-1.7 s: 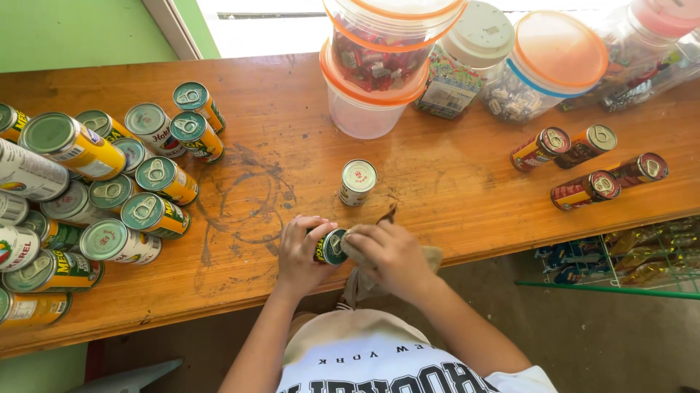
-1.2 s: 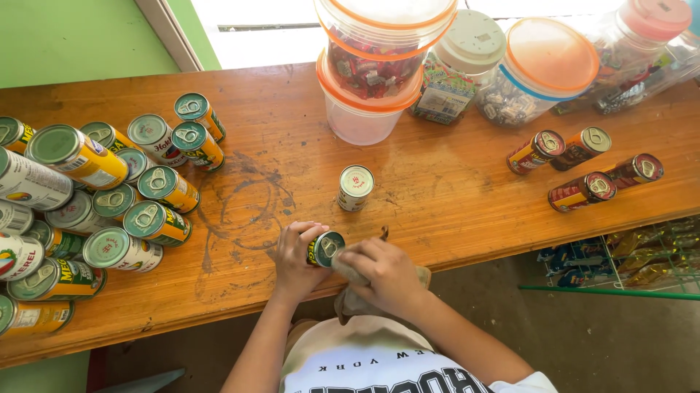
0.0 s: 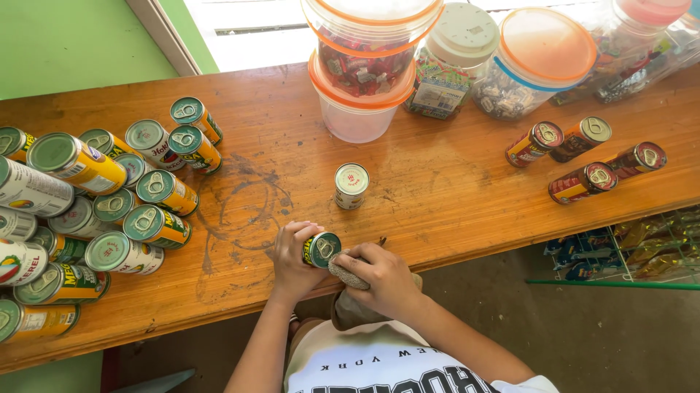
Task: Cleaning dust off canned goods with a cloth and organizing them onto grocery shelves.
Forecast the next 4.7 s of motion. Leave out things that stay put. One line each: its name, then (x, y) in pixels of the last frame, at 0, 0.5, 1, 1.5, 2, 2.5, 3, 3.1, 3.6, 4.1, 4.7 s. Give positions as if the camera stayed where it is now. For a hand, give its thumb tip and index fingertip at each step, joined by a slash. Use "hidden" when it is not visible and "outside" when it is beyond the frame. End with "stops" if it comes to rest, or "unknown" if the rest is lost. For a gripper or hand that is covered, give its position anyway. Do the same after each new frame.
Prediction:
green and yellow Mega sardine can: (320, 250) (319, 248) (314, 247) (314, 252) (318, 251) (313, 252) (304, 246) (299, 243) (289, 246) (240, 239) (258, 203)
grey-brown cleaning cloth: (359, 295) (358, 291) (347, 296) (352, 294) (353, 296) (347, 292) (379, 286) (385, 286) (347, 276) (238, 301) (209, 273)
left hand: (340, 255)/(322, 229) (332, 255)/(319, 228) (328, 261)/(316, 227) (338, 263)/(322, 231) (333, 265)/(323, 228) (333, 264)/(322, 229) (328, 258)/(307, 226) (321, 255)/(298, 222) (254, 228)/(292, 219) (206, 222)/(245, 215) (245, 192)/(262, 188)
right hand: (345, 281)/(337, 259) (344, 278)/(337, 256) (343, 270)/(334, 251) (322, 267)/(311, 253) (332, 266)/(337, 240) (320, 254)/(312, 238) (365, 255)/(360, 238) (382, 256)/(378, 235) (351, 279)/(350, 246) (250, 250)/(255, 224) (231, 222)/(268, 196)

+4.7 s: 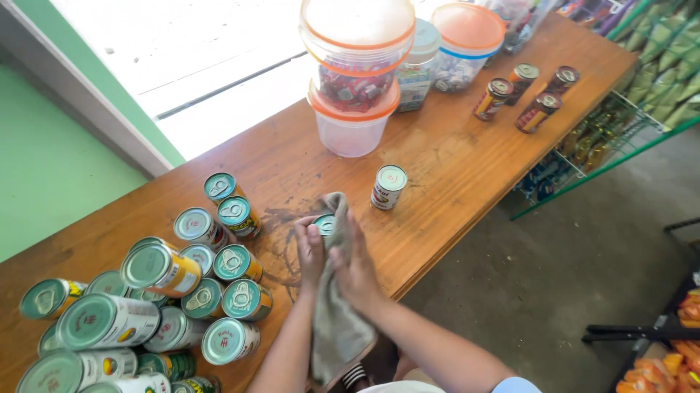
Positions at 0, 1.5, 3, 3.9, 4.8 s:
green and yellow Mega sardine can: (325, 231) (327, 243) (359, 249) (346, 232) (369, 258)
grey-brown cleaning cloth: (336, 300) (342, 288) (384, 274) (373, 283) (387, 312)
left hand: (314, 226)/(318, 219) (324, 239)/(334, 226) (385, 268)/(380, 236) (330, 232)/(358, 241) (361, 251)/(355, 230)
right hand: (332, 249)/(348, 214) (356, 250)/(348, 248) (379, 287)/(395, 246) (378, 287)/(382, 255) (392, 282)/(391, 268)

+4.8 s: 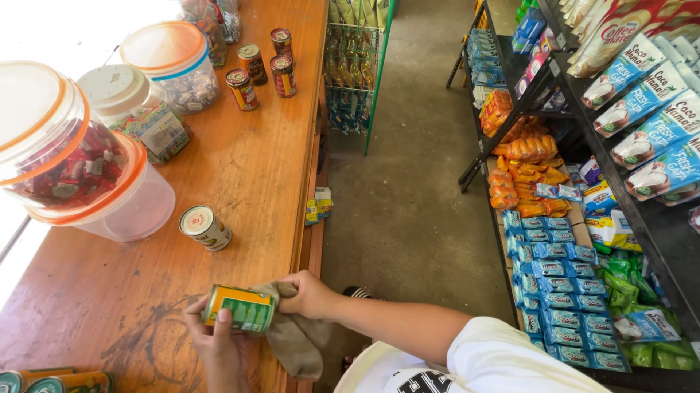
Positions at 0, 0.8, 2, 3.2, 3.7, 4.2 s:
green and yellow Mega sardine can: (240, 309) (241, 327) (257, 324) (248, 319) (255, 324) (176, 355)
grey-brown cleaning cloth: (293, 333) (303, 352) (285, 300) (300, 318) (286, 280) (230, 339)
left hand: (226, 312)/(207, 300) (226, 342)/(214, 298) (245, 312)/(247, 313) (228, 320)/(232, 316) (239, 319)/(241, 317) (133, 374)/(135, 380)
right hand: (276, 307)/(266, 297) (272, 317)/(262, 318) (294, 310)/(281, 297) (290, 298)/(288, 294) (291, 301)/(276, 290) (233, 306)/(206, 306)

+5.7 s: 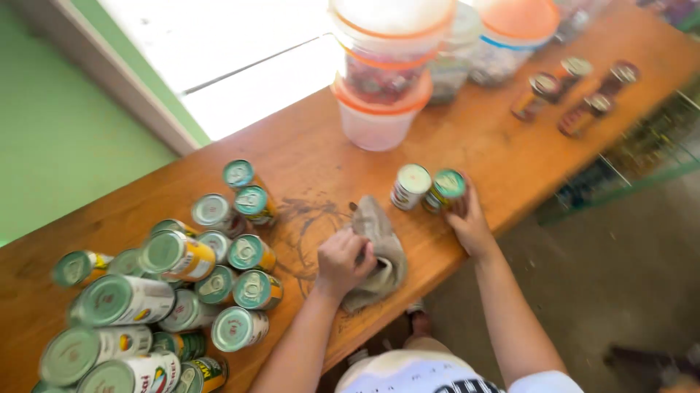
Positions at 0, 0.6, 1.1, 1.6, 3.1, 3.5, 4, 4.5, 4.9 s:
grey-brown cleaning cloth: (375, 253) (363, 253) (367, 252) (383, 281) (407, 275) (416, 287) (394, 317) (369, 319) (372, 314)
white-label mackerel can: (240, 329) (240, 329) (316, 325) (344, 254) (356, 259) (365, 259) (362, 260) (360, 265) (357, 266)
left hand: (371, 244)/(368, 244) (278, 303)/(227, 340) (350, 310)/(293, 318) (360, 265)/(347, 233) (367, 268)/(371, 247) (379, 263)/(379, 249) (374, 255)/(375, 250) (375, 261)/(376, 254) (371, 255)/(371, 256)
right hand: (441, 217)/(460, 174) (431, 255)/(430, 250) (383, 303)/(360, 278) (399, 267)/(399, 255) (386, 275)/(387, 271) (394, 281)/(396, 277) (375, 294)/(377, 291) (378, 279)/(379, 263) (381, 278)/(385, 264)

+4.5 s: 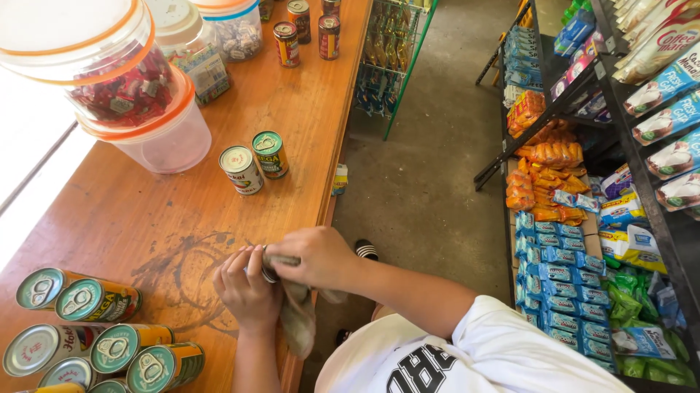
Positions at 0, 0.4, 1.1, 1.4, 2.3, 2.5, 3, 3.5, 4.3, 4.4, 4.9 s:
grey-brown cleaning cloth: (297, 300) (296, 294) (302, 293) (302, 289) (314, 270) (314, 275) (309, 279) (298, 283) (296, 238) (296, 239) (305, 255)
white-label mackerel can: (260, 269) (260, 270) (264, 268) (265, 266) (272, 263) (274, 265) (270, 268) (263, 277) (273, 272) (276, 273) (267, 279)
left hand: (269, 255)/(260, 247) (262, 253)/(258, 252) (277, 253)/(260, 251) (281, 255)/(262, 250) (291, 255)/(268, 248) (296, 258)/(270, 249) (285, 261)/(267, 254) (277, 260)/(257, 254) (281, 265)/(268, 253) (286, 264)/(269, 254) (293, 270)/(260, 262)
right hand: (277, 264)/(268, 251) (277, 260)/(272, 248) (279, 256)/(282, 247) (287, 250)/(285, 229) (291, 246)/(294, 244) (292, 248)/(298, 246) (286, 245)/(286, 245) (257, 267)/(273, 266) (264, 276)/(273, 273) (273, 285)/(271, 278) (279, 292)/(262, 295)

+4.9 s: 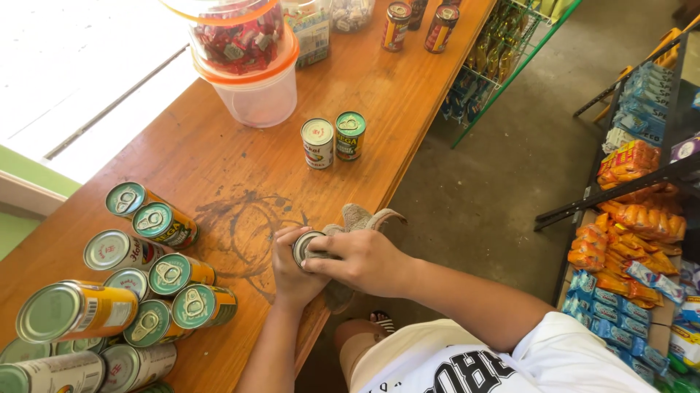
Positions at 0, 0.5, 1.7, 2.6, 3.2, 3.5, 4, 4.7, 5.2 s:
grey-brown cleaning cloth: (352, 240) (353, 251) (335, 239) (326, 234) (337, 232) (326, 231) (328, 232) (328, 225) (333, 225)
white-label mackerel can: (307, 250) (317, 259) (278, 239) (262, 241) (280, 231) (267, 230) (263, 245) (266, 226) (274, 239)
left hand: (333, 249)/(306, 232) (345, 254)/(313, 236) (249, 239)/(282, 218) (229, 240)/(269, 216) (238, 238)/(244, 201) (235, 247)/(261, 216) (222, 238)/(254, 221) (248, 230)/(277, 209) (242, 227)/(260, 208)
right hand: (319, 268)/(303, 265) (321, 245)/(320, 241) (278, 309)/(252, 271) (288, 316)/(259, 270) (285, 266)/(294, 206) (290, 272)/(257, 255) (290, 315)/(267, 251) (283, 266)/(272, 225) (285, 279)/(273, 216)

